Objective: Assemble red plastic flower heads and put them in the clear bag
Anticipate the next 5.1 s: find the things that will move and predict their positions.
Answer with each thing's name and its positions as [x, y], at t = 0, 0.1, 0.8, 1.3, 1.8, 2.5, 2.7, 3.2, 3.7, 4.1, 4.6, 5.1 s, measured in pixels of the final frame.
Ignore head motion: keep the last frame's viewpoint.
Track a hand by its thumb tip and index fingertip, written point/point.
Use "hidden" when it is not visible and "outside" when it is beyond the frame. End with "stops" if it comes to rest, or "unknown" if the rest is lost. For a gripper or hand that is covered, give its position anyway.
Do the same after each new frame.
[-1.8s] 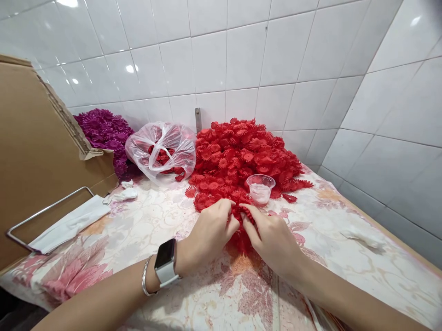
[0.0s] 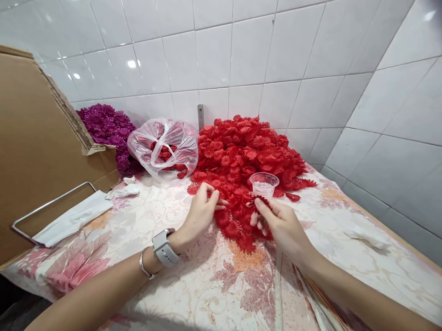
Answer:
red plastic flower head: [258, 200] [259, 197] [244, 205] [232, 206] [240, 212] [242, 218] [240, 211] [238, 213] [244, 220] [246, 222] hidden hidden
red plastic flower head: hidden hidden hidden hidden hidden hidden hidden hidden hidden hidden [218, 195] [243, 208]
left hand: [220, 193]/[219, 197] [219, 198]/[217, 196] [243, 205]/[253, 210] [239, 203]/[241, 214] [243, 209]/[226, 231] [248, 211]/[249, 232] [246, 209]/[254, 220] [244, 208]/[244, 227] [252, 221]/[244, 235] [254, 219]/[257, 243] [220, 198]/[222, 206] [242, 213]/[239, 208]
right hand: [251, 199]/[254, 218] [253, 196]/[254, 214] [244, 209]/[241, 189] [249, 203]/[245, 202] [241, 217]/[240, 214] [254, 206]/[262, 212] [256, 203]/[263, 207] [247, 214]/[249, 220] [248, 216]/[251, 223] [259, 209]/[264, 215] [253, 213]/[254, 214] [247, 208]/[249, 212]

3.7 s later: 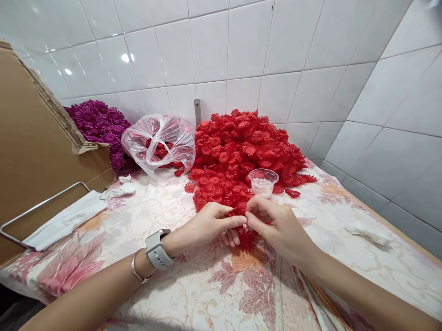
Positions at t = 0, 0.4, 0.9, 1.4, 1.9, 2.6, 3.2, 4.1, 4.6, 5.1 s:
red plastic flower head: hidden hidden [215, 193] [240, 205] [246, 210] [242, 211] [245, 211] [242, 207] stops
left hand: [250, 219]/[242, 233] [252, 217]/[255, 242] [217, 195]/[219, 204] [240, 211]/[237, 206] [242, 210]/[241, 210] [233, 212]/[238, 212] [246, 215]/[246, 219] [238, 210]/[238, 205] [234, 211]/[239, 208] [233, 213]/[238, 209]
right hand: [246, 214]/[249, 222] [258, 207]/[263, 213] [251, 210]/[253, 212] [244, 206]/[247, 210] [242, 206]/[243, 215] [238, 214]/[238, 216] [239, 208]/[250, 223] [241, 203]/[244, 220] [241, 207]/[240, 219] [240, 209]/[240, 220]

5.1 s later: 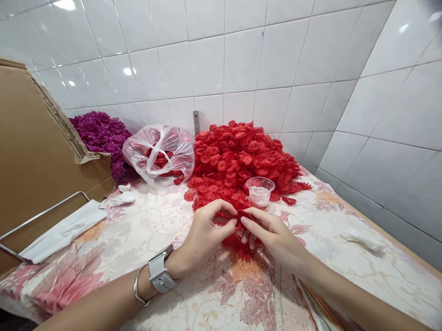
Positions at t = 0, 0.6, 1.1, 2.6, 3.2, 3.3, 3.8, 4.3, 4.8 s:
red plastic flower head: [240, 217] [245, 218] [248, 223] [242, 221] [241, 221] [241, 221] hidden hidden hidden
left hand: [233, 221]/[237, 217] [243, 224]/[243, 217] [246, 220]/[246, 218] [241, 219]/[241, 219] [239, 217]/[239, 222] [239, 217]/[237, 223] [237, 214]/[235, 218] [244, 219]/[245, 226] [238, 220]/[240, 214]
right hand: [239, 217]/[239, 228] [241, 216]/[246, 228] [249, 223]/[255, 234] [242, 225]/[242, 228] [243, 223]/[244, 229] [245, 221]/[251, 228] [248, 220]/[243, 209] [241, 214]/[244, 220] [242, 215]/[238, 219]

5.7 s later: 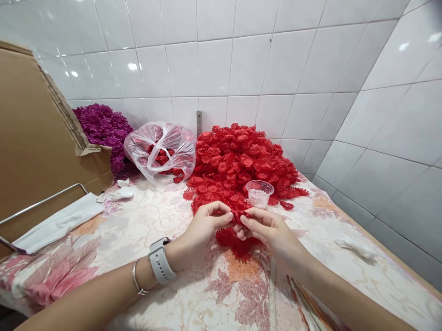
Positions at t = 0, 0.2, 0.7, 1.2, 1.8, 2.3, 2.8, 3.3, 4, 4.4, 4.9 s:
red plastic flower head: [238, 214] [254, 205] [247, 215] [242, 218] [248, 212] [244, 223] [250, 203] hidden hidden hidden hidden
red plastic flower head: hidden hidden hidden hidden hidden hidden hidden hidden [213, 194] [219, 198] [222, 203]
left hand: [237, 216]/[234, 218] [218, 198]/[213, 202] [241, 219]/[244, 218] [240, 220]/[238, 223] [229, 208]/[232, 208] [242, 223]/[244, 225] [225, 203]/[218, 203] [230, 214]/[234, 206] [222, 194]/[220, 195] [228, 200]/[228, 200] [233, 206]/[231, 212]
right hand: [240, 217]/[239, 221] [252, 206]/[252, 207] [242, 217]/[242, 219] [237, 222]/[242, 231] [243, 213]/[245, 220] [239, 226]/[251, 235] [251, 206]/[246, 206] [246, 219]/[238, 208] [249, 217]/[241, 216] [248, 218]/[240, 220] [250, 216]/[242, 220]

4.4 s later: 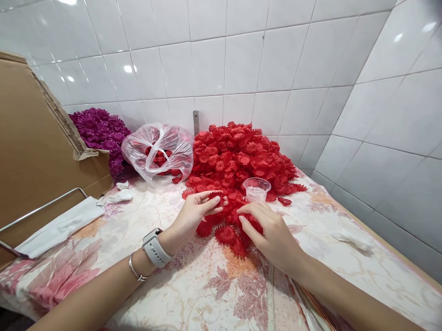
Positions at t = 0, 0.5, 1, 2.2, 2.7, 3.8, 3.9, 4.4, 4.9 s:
red plastic flower head: [216, 197] [219, 202] [231, 216] [249, 206] [242, 214] [232, 216] [230, 219] [233, 225] [237, 216]
left hand: [224, 199]/[225, 198] [229, 204]/[228, 210] [235, 212]/[222, 232] [232, 211]/[231, 206] [230, 208]/[227, 202] [241, 220]/[225, 234] [241, 220]/[223, 236] [243, 227]/[226, 241] [239, 216]/[232, 241]
right hand: [245, 216]/[237, 218] [247, 214]/[239, 217] [238, 223]/[231, 219] [251, 207]/[262, 210] [248, 209]/[251, 201] [250, 207]/[251, 212] [241, 217]/[239, 216] [241, 223]/[239, 224] [245, 213]/[249, 221]

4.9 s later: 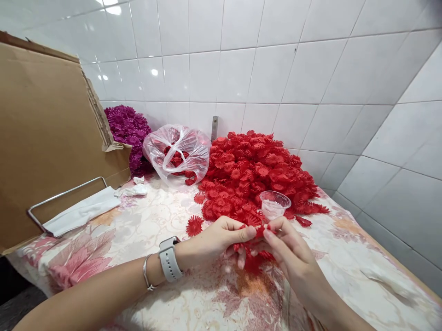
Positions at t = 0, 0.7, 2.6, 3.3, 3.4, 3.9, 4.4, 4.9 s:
red plastic flower head: [256, 229] [190, 176] hidden hidden hidden hidden hidden hidden
red plastic flower head: hidden hidden hidden hidden hidden [214, 198] [210, 189] [207, 190]
left hand: [259, 229]/[248, 255] [194, 179]/[193, 179] unknown
right hand: [265, 227]/[268, 237] [261, 237]/[253, 236] [308, 154]/[285, 146] [275, 231]/[266, 235] [273, 232]/[265, 238] [270, 233]/[263, 238] [266, 234]/[260, 240] [262, 236]/[257, 244]

